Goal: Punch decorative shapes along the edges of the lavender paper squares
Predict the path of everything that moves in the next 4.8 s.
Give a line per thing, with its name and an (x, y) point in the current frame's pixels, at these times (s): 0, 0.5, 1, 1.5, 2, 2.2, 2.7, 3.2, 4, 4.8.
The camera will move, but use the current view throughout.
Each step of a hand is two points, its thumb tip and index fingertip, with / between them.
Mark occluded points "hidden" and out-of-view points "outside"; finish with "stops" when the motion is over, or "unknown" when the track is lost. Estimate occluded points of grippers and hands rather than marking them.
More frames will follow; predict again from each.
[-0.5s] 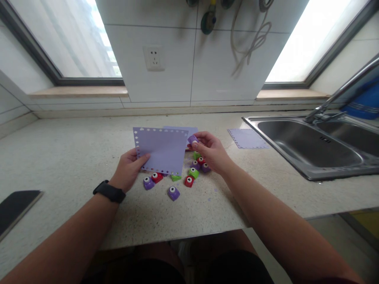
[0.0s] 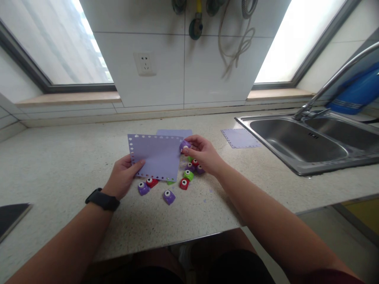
lavender paper square with punched edges: (155, 157) (155, 157) (156, 158) (157, 159) (156, 160) (156, 159) (156, 160) (157, 162) (158, 165) (158, 165)
right hand: (182, 151)/(185, 142) (181, 152)/(182, 143) (180, 154)/(180, 148) (180, 153)/(182, 144) (180, 155)/(182, 145) (180, 155)/(182, 146) (181, 154)/(181, 146) (180, 156)/(183, 148) (180, 158)/(186, 153) (180, 158)/(189, 153)

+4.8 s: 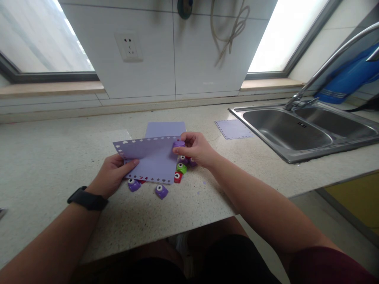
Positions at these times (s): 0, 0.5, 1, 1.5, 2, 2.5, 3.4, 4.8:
lavender paper square with punched edges: (149, 159) (149, 158) (146, 149) (143, 144) (140, 141) (140, 140) (136, 139) (134, 137)
purple craft punch: (179, 146) (178, 144) (182, 136) (177, 142) (175, 154) (174, 157) hidden hidden
purple craft punch: (161, 191) (161, 191) (161, 191) (161, 191) (161, 191) (161, 191) (161, 191) (153, 175)
left hand: (139, 162)/(140, 156) (139, 161)/(139, 155) (136, 156)/(137, 150) (134, 151)/(135, 147) (131, 150)/(132, 146) (132, 150)/(132, 147) (129, 148)/(129, 147) (127, 147)/(126, 147)
right hand: (171, 151)/(181, 146) (172, 149)/(178, 144) (180, 132)/(181, 130) (177, 139)/(175, 144) (173, 153)/(173, 153) (173, 154)/(175, 157) (164, 173)/(164, 167) (157, 181)/(147, 175)

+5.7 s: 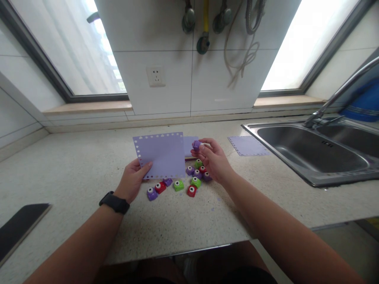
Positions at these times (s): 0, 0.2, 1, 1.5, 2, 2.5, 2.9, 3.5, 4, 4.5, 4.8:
lavender paper square with punched edges: (161, 155) (162, 157) (163, 161) (163, 162) (163, 162) (164, 162) stops
purple craft punch: (197, 145) (197, 145) (195, 147) (195, 150) (195, 150) (195, 150) (195, 151) (192, 155) (192, 157) stops
right hand: (200, 145)/(201, 142) (201, 145)/(201, 143) (194, 152)/(197, 144) (193, 156)/(198, 147) (193, 156)/(198, 147) (193, 156)/(198, 147) (193, 157)/(198, 147) (189, 160)/(191, 151) (188, 162)/(189, 153) stops

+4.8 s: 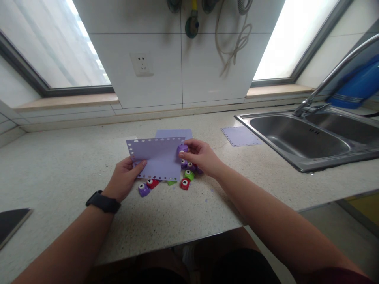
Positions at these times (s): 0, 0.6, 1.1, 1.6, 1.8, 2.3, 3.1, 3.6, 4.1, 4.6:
lavender paper square with punched edges: (156, 159) (156, 158) (157, 159) (157, 162) (158, 163) (158, 164) (157, 158) (154, 152) (147, 145) (143, 143)
purple craft punch: (182, 151) (182, 151) (183, 151) (184, 154) (185, 154) (186, 155) (189, 148) (190, 145) (186, 152) (179, 162)
left hand: (148, 162)/(148, 157) (148, 162)/(147, 157) (149, 163)/(148, 158) (149, 164)/(148, 159) (149, 165)/(149, 160) (150, 166)/(150, 162) (148, 163)/(149, 158) (145, 159)/(146, 153) (141, 155)/(141, 153) (138, 154)/(137, 152)
right hand: (178, 156)/(181, 146) (177, 156)/(180, 147) (178, 156)/(180, 147) (179, 159)/(186, 151) (179, 160)/(187, 151) (180, 161)/(188, 153) (184, 150)/(187, 146) (191, 138)/(190, 150) (186, 145)/(192, 155) (179, 156)/(180, 164)

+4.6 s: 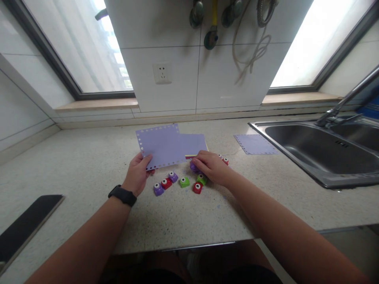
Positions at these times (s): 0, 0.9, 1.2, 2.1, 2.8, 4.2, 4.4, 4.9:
lavender paper square with punched edges: (160, 146) (160, 146) (160, 146) (162, 150) (169, 157) stops
purple craft punch: (194, 166) (191, 173) (192, 173) (194, 173) (194, 173) (194, 173) (194, 173) hidden
green craft punch: (184, 182) (184, 182) (184, 183) (197, 153) (200, 149) (199, 154) (198, 155) (196, 158)
left hand: (155, 156)/(154, 154) (155, 155)/(154, 155) (155, 156)/(154, 154) (156, 157)/(155, 155) (160, 160)/(160, 154) stops
right hand: (193, 160)/(194, 169) (189, 169)/(188, 171) (184, 188)/(188, 181) (195, 156)/(201, 153) (200, 152)/(204, 148) (194, 159)/(195, 150) (193, 160)/(194, 151) (192, 163)/(192, 158)

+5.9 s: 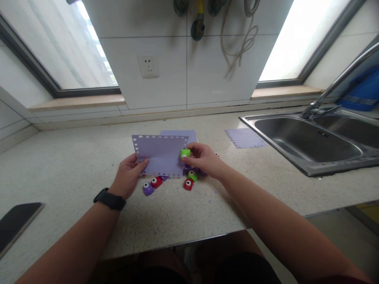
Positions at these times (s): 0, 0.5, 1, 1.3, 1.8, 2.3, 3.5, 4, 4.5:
lavender paper square with punched edges: (160, 155) (160, 157) (160, 158) (161, 159) (161, 159) (160, 161) (155, 169) (157, 150) (154, 147)
green craft punch: (185, 154) (186, 153) (187, 156) (188, 156) (189, 156) (189, 160) (189, 167) (192, 148) (182, 167)
left hand: (150, 160)/(150, 153) (151, 161)/(151, 154) (152, 162)/(151, 156) (152, 163)/(151, 156) (153, 163)/(152, 157) (154, 164)/(154, 162) (158, 173)/(157, 163) (150, 158)/(149, 152) (146, 155)/(146, 150)
right hand: (181, 160)/(183, 154) (181, 160)/(185, 154) (182, 162)/(188, 155) (183, 162)/(189, 155) (183, 163)/(191, 155) (184, 168)/(190, 159) (185, 176)/(186, 167) (190, 150)/(192, 147) (180, 164)/(180, 166)

